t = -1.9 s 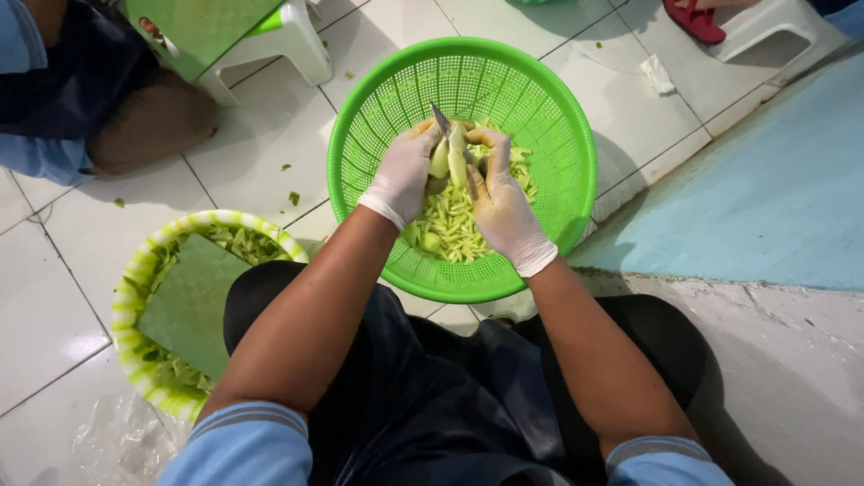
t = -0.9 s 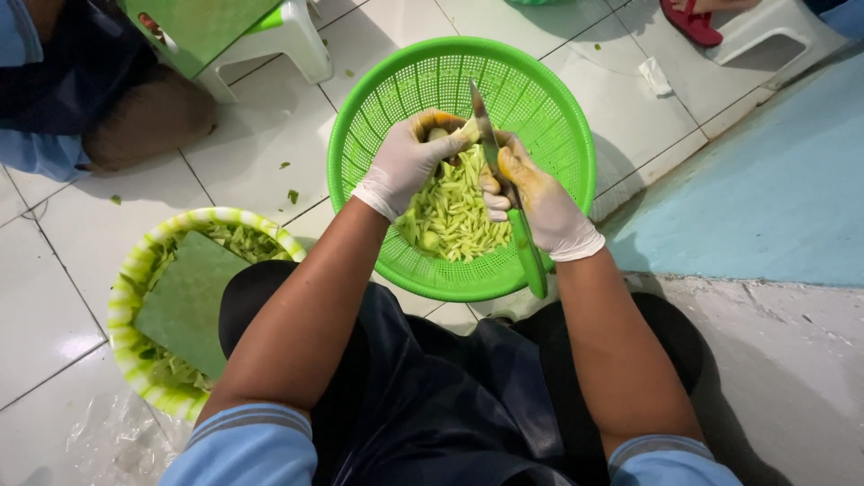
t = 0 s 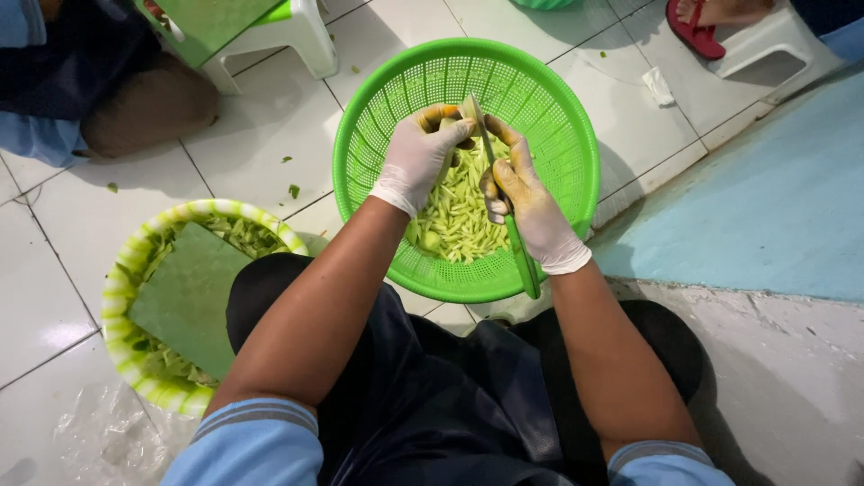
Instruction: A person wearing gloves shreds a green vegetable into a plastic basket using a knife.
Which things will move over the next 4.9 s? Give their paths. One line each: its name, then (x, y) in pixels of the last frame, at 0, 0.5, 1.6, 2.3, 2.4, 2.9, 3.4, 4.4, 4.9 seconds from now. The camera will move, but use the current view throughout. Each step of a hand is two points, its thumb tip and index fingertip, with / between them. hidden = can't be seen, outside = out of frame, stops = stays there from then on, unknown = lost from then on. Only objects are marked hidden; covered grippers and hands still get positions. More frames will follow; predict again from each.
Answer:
green-handled knife: (504, 196) (500, 195) (501, 194) (501, 206) (490, 209) (474, 193) (475, 185) (525, 157) (489, 211)
left hand: (482, 125)/(470, 118) (486, 135)/(476, 131) (486, 129)/(476, 121) (448, 99)/(444, 77) (439, 88)/(451, 78) (425, 85)/(452, 75) (438, 101)/(462, 95) (445, 115)/(434, 95) (420, 100)/(437, 88)
right hand: (500, 157)/(489, 121) (497, 159)/(490, 130) (501, 155)/(490, 130) (491, 172)/(479, 138) (476, 182)/(464, 141) (463, 187)/(458, 135) (465, 176)/(459, 135) (514, 167)/(497, 135) (480, 177)/(464, 139)

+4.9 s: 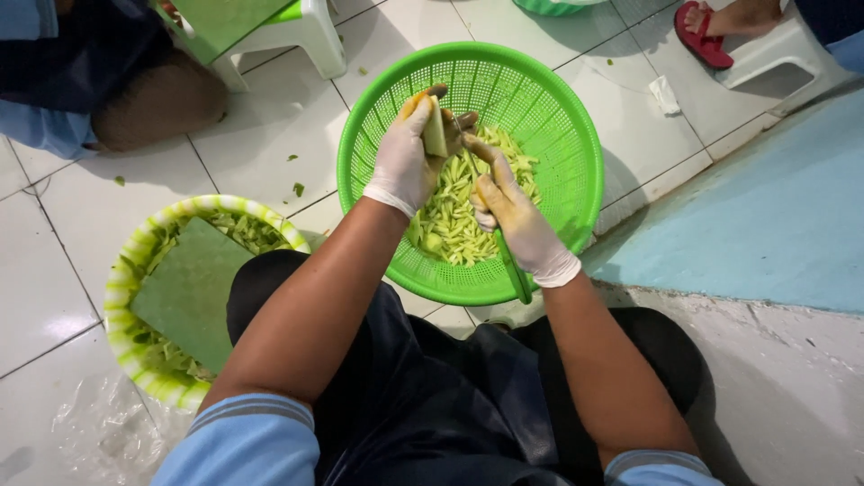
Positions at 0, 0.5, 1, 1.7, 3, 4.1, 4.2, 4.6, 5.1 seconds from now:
green-handled knife: (490, 213) (468, 195) (473, 185) (462, 197) (487, 175) (509, 168) (507, 167) (489, 181) (537, 156)
peeled pale green vegetable: (435, 128) (437, 128) (448, 141) (433, 128) (462, 166) (479, 171) (477, 172) (456, 145) (465, 154)
left hand: (425, 101)/(442, 90) (425, 98)/(444, 90) (443, 113)/(459, 104) (415, 99)/(436, 90) (467, 123)/(486, 117) (501, 157)/(498, 125) (500, 149)/(495, 116) (448, 116)/(446, 88) (490, 129)/(494, 123)
right hand: (482, 179)/(467, 141) (456, 190)/(451, 138) (462, 173)/(457, 129) (453, 193)/(445, 140) (476, 167)/(475, 142) (496, 157)/(507, 125) (496, 159)/(507, 127) (467, 173)/(483, 141) (521, 168)/(533, 118)

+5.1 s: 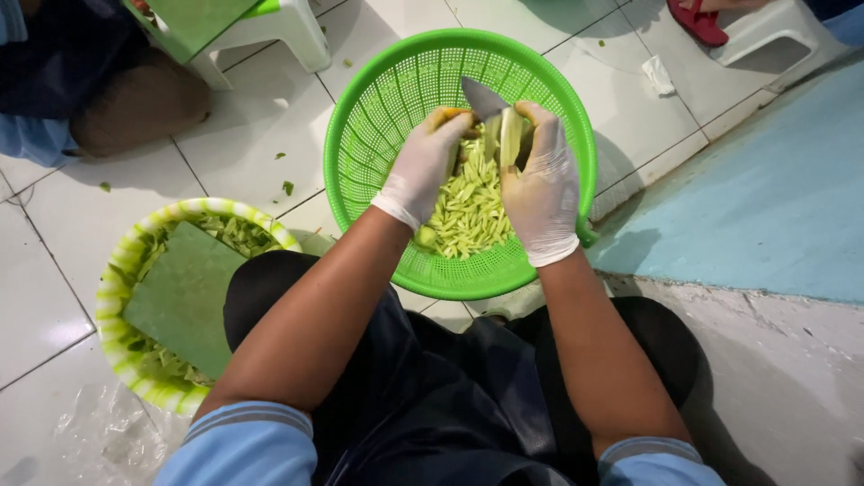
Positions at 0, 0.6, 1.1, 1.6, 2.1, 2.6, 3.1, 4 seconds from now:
green-handled knife: (527, 149) (530, 161) (503, 165) (498, 190) (486, 199) (489, 199) (489, 194) (486, 206)
peeled pale green vegetable: (452, 149) (457, 146) (448, 142) (417, 131) (427, 132) (429, 133) (443, 141) (424, 128)
left hand: (477, 121)/(481, 115) (510, 147)/(490, 139) (486, 144)/(477, 134) (449, 138)/(450, 114) (459, 140)/(458, 119) (462, 140)/(460, 119) (479, 152)/(468, 134) (469, 128)/(459, 114)
right hand: (511, 161)/(520, 109) (509, 147)/(506, 114) (505, 151)/(514, 107) (491, 139)/(471, 119) (482, 153)/(468, 121) (487, 155)/(469, 123) (487, 151)/(474, 131) (480, 159)/(466, 125)

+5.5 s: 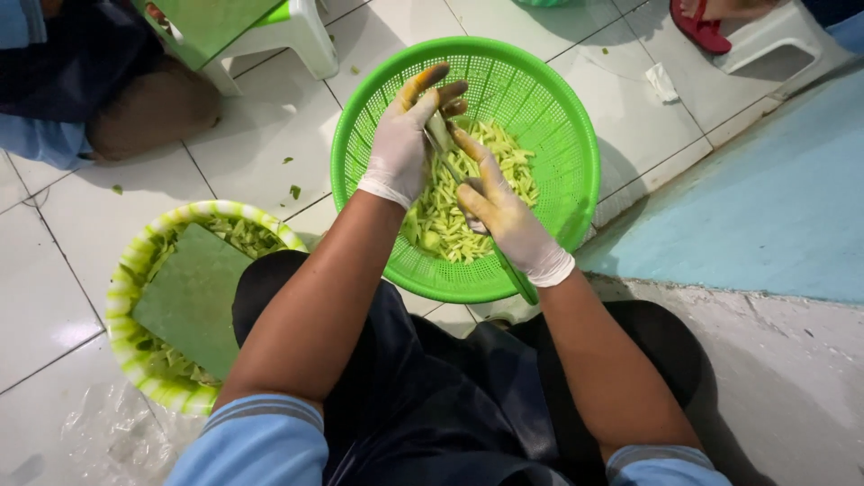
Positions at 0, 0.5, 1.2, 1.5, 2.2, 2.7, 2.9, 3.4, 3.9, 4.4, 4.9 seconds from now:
green-handled knife: (479, 213) (486, 212) (461, 196) (464, 194) (468, 187) (487, 196) (506, 198) (517, 195) (515, 194) (492, 188) (498, 184)
peeled pale green vegetable: (437, 130) (443, 117) (435, 132) (440, 138) (450, 148) (462, 147) (472, 150) (449, 137) (441, 132) (436, 124) (451, 142)
left hand: (434, 91)/(445, 68) (425, 73)/(450, 77) (423, 88)/(454, 90) (419, 95)/(450, 101) (417, 100)/(478, 113) (444, 96)/(494, 101) (493, 130)/(492, 97) (492, 140)/(481, 128) (473, 131)/(467, 118) (461, 126)/(460, 110) (486, 140)/(479, 134)
right hand: (459, 188)/(455, 133) (469, 181)/(462, 131) (450, 192)/(444, 139) (453, 185)/(446, 135) (450, 170)/(448, 128) (475, 155)/(470, 125) (502, 147)/(495, 121) (509, 153)/(490, 137) (511, 152)/(495, 126) (479, 173)/(478, 124) (485, 160)/(491, 132)

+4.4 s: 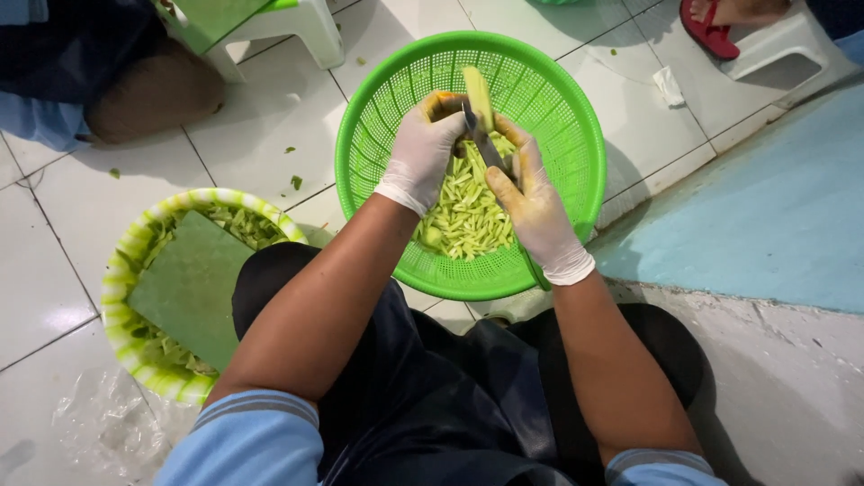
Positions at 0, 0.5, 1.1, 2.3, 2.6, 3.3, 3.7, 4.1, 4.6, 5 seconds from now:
green-handled knife: (505, 186) (511, 182) (511, 193) (518, 196) (523, 196) (508, 198) (509, 202) (521, 208) (490, 210) (505, 202)
peeled pale green vegetable: (448, 119) (462, 138) (451, 122) (465, 138) (469, 147) (452, 121) (457, 129) (451, 122) (452, 110) (463, 102)
left hand: (473, 122)/(473, 106) (498, 137)/(490, 131) (479, 127)/(477, 103) (489, 156)/(507, 109) (492, 176)/(511, 118) (477, 130)/(484, 122) (486, 141)/(489, 128) (451, 97)/(474, 90) (420, 69)/(469, 68) (464, 95)/(464, 69)
right hand: (492, 170)/(494, 120) (499, 158)/(507, 129) (504, 162)/(497, 115) (512, 152)/(514, 114) (521, 149)/(520, 117) (494, 162)/(489, 122) (501, 159)/(497, 138) (509, 157)/(501, 124) (483, 173)/(466, 143) (502, 163)/(486, 142)

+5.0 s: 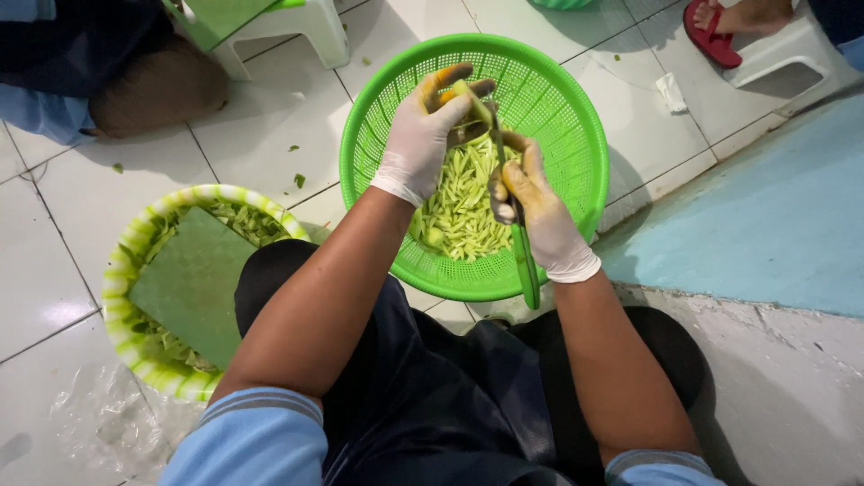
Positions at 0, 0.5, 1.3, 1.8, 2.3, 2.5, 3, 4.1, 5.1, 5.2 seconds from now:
green-handled knife: (512, 203) (529, 192) (521, 195) (518, 191) (532, 192) (537, 193) (525, 197) (570, 90) (537, 79) (540, 83)
peeled pale green vegetable: (471, 103) (487, 99) (492, 109) (496, 119) (491, 117) (513, 113) (505, 100) hidden hidden hidden
peeled pale green vegetable chunk: (435, 238) (435, 238) (435, 238) (435, 238) (435, 238) (435, 238) (435, 238) (435, 238) (414, 146) (439, 133)
left hand: (473, 96)/(473, 70) (489, 102)/(488, 85) (498, 109)/(505, 100) (509, 113)/(509, 106) (503, 105)/(496, 101) (512, 123)/(505, 87) (507, 117)/(504, 105) (475, 42)/(477, 40) (404, 147)/(407, 151) (442, 134)/(445, 115)
right hand: (510, 164)/(493, 143) (522, 158)/(529, 108) (518, 160)/(507, 117) (523, 155)/(508, 126) (540, 143)/(526, 119) (550, 145)/(533, 122) (522, 156)/(510, 115) (554, 50)/(552, 2) (520, 64)/(519, 11) (520, 77)/(514, 31)

